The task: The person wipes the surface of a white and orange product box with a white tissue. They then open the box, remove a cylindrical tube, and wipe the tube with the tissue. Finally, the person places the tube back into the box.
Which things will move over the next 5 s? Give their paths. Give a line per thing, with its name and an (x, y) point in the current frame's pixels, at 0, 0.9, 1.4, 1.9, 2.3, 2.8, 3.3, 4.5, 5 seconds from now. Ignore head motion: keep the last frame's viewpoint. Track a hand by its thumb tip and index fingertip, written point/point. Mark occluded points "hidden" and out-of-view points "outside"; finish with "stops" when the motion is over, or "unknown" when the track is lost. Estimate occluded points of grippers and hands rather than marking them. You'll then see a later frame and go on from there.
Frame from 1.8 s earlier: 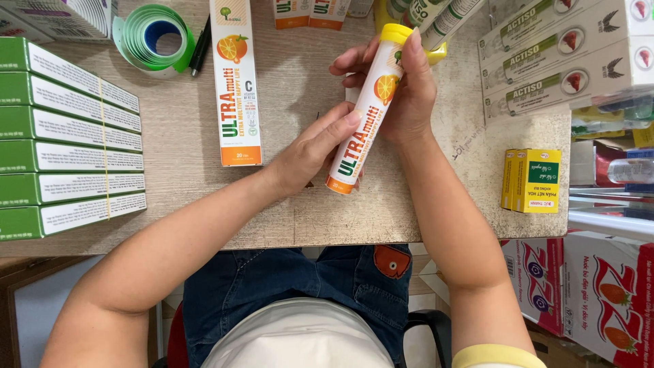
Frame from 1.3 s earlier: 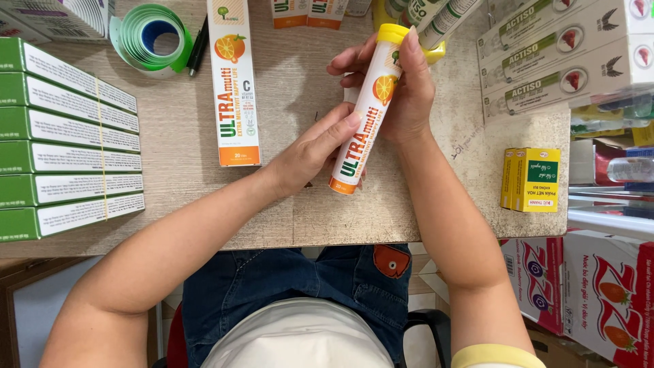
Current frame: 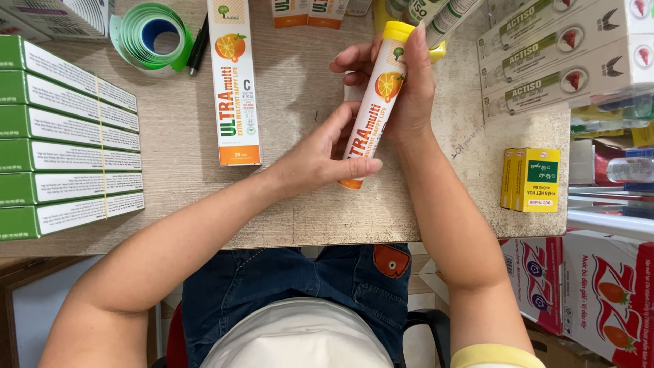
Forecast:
left hand: (377, 167)/(374, 109) (373, 155)/(370, 109) (374, 164)/(369, 99) (374, 164)/(371, 99) (370, 147)/(374, 99) (372, 146)/(376, 97) (372, 146)/(379, 99) (369, 143)/(366, 85) (374, 140)/(372, 86)
right hand: (427, 31)/(373, 55) (406, 46)/(371, 55) (400, 48)/(365, 60) (401, 46)/(367, 57) (410, 34)/(378, 49) (410, 28)/(381, 42) (407, 27)/(380, 43) (389, 23)/(364, 39) (389, 28)/(364, 41)

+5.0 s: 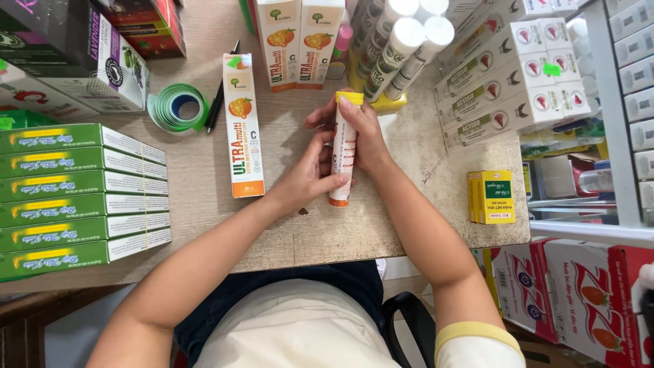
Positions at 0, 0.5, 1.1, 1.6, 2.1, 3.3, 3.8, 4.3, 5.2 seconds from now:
white and orange tube with yellow cap: (344, 148) (340, 146) (342, 145) (343, 144) (342, 148) (347, 149) (349, 152) (354, 146) (360, 140)
left hand: (347, 176)/(342, 136) (343, 175)/(337, 137) (345, 180)/(341, 137) (347, 176)/(338, 132) (343, 180)/(343, 139) (344, 167)/(347, 137) (349, 172)/(345, 134) (356, 164)/(352, 138) (345, 147)/(370, 148)
right hand: (345, 102)/(331, 108) (341, 100)/(328, 106) (345, 100)/(332, 108) (347, 97)/(333, 103) (356, 98)/(331, 92) (353, 106)/(335, 116) (356, 108)/(337, 119) (364, 105)/(339, 113) (402, 89)/(356, 108)

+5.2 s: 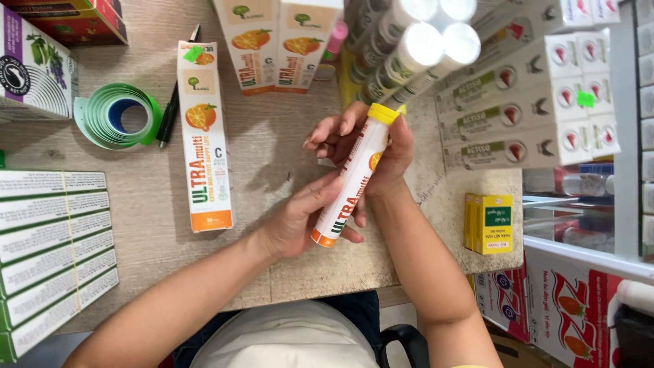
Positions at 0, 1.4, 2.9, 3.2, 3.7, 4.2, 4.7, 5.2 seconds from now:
white and orange tube with yellow cap: (354, 175) (346, 167) (334, 165) (329, 163) (325, 166) (318, 148) stops
left hand: (336, 183)/(365, 180) (325, 165)/(351, 173) (330, 170)/(339, 150) (326, 165)/(335, 152) (316, 158)/(338, 156) (317, 164)/(316, 133) (318, 166)/(310, 135) (322, 170)/(310, 138)
right hand: (409, 117)/(350, 137) (400, 114)/(346, 127) (357, 121)/(316, 111) (362, 123)/(315, 105) (363, 124)/(315, 111) (331, 147)/(305, 112) (323, 150)/(305, 110) (330, 139)/(308, 113)

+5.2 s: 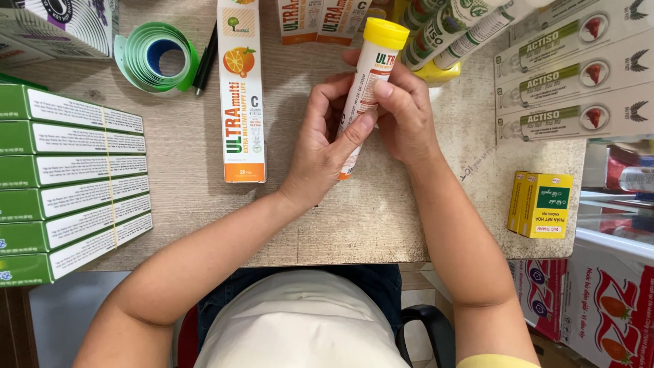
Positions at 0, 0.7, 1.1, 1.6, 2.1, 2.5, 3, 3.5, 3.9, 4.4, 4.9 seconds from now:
white and orange tube with yellow cap: (364, 97) (373, 89) (374, 88) (376, 88) (378, 87) (373, 85) (378, 84) stops
left hand: (368, 121)/(356, 85) (352, 103)/(366, 67) (355, 105)/(366, 66) (363, 114)/(365, 65) (367, 126)/(364, 65) (354, 104)/(364, 63) (359, 107)/(372, 78) (366, 116)/(374, 77) (368, 117)/(375, 75) (363, 116)/(377, 78) (368, 121)/(374, 81)
right hand: (381, 87)/(356, 57) (400, 72)/(367, 32) (400, 72)/(369, 29) (403, 67)/(368, 30) (403, 78)/(370, 29) (394, 86)/(368, 38) (403, 87)/(372, 25) (408, 87)/(377, 23) (408, 87)/(378, 23) (405, 86)/(379, 23) (410, 82)/(373, 32)

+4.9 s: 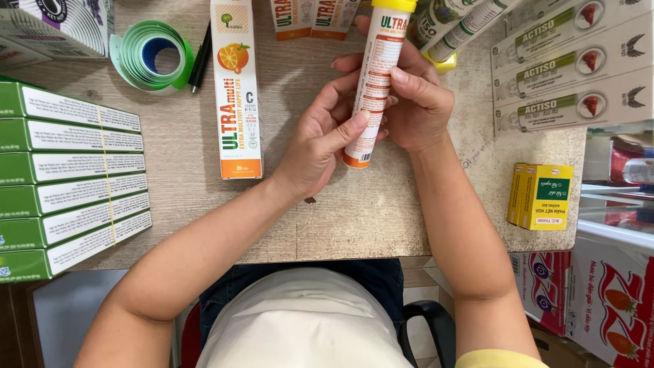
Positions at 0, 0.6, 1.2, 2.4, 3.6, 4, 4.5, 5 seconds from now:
white and orange tube with yellow cap: (375, 79) (373, 80) (372, 81) (392, 99) (402, 92) (399, 99) (438, 96) (441, 91)
white and orange ULTRAmulti box: (236, 79) (236, 79) (236, 79) (236, 79) (249, 158) (281, 184) (291, 181) (288, 227)
left hand: (362, 115)/(368, 75) (362, 117)/(367, 77) (359, 116)/(366, 77) (391, 142)/(376, 91) (237, 167)/(239, 107) (313, 202)/(302, 122) (319, 165)/(354, 104) (331, 218)/(345, 136)
right hand: (403, 75)/(366, 26) (398, 74)/(367, 28) (396, 74)/(366, 27) (423, 66)/(387, 66) (453, 48)/(415, 55) (454, 54)/(410, 61) (517, 49)/(455, 49) (535, 59)/(464, 49)

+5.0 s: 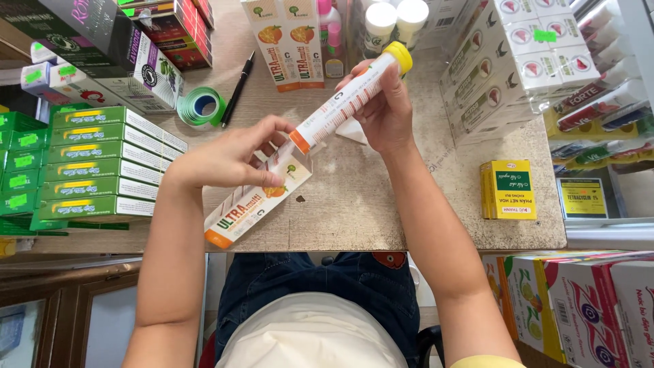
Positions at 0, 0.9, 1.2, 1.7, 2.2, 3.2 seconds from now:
white and orange tube with yellow cap: (350, 98) (344, 101) (337, 101) (331, 102) (318, 118) (303, 112)
white and orange ULTRAmulti box: (257, 199) (275, 183) (279, 181) (288, 196) (294, 183) (299, 127)
left hand: (283, 187)/(294, 135) (305, 172)/(300, 120) (304, 174)/(302, 115) (304, 177)/(309, 122) (304, 165)/(300, 109) (307, 151)/(265, 95)
right hand: (398, 67)/(359, 71) (357, 80)/(344, 75) (352, 90)/(348, 56) (343, 99)/(348, 55) (345, 91)/(331, 76) (306, 136)/(315, 96)

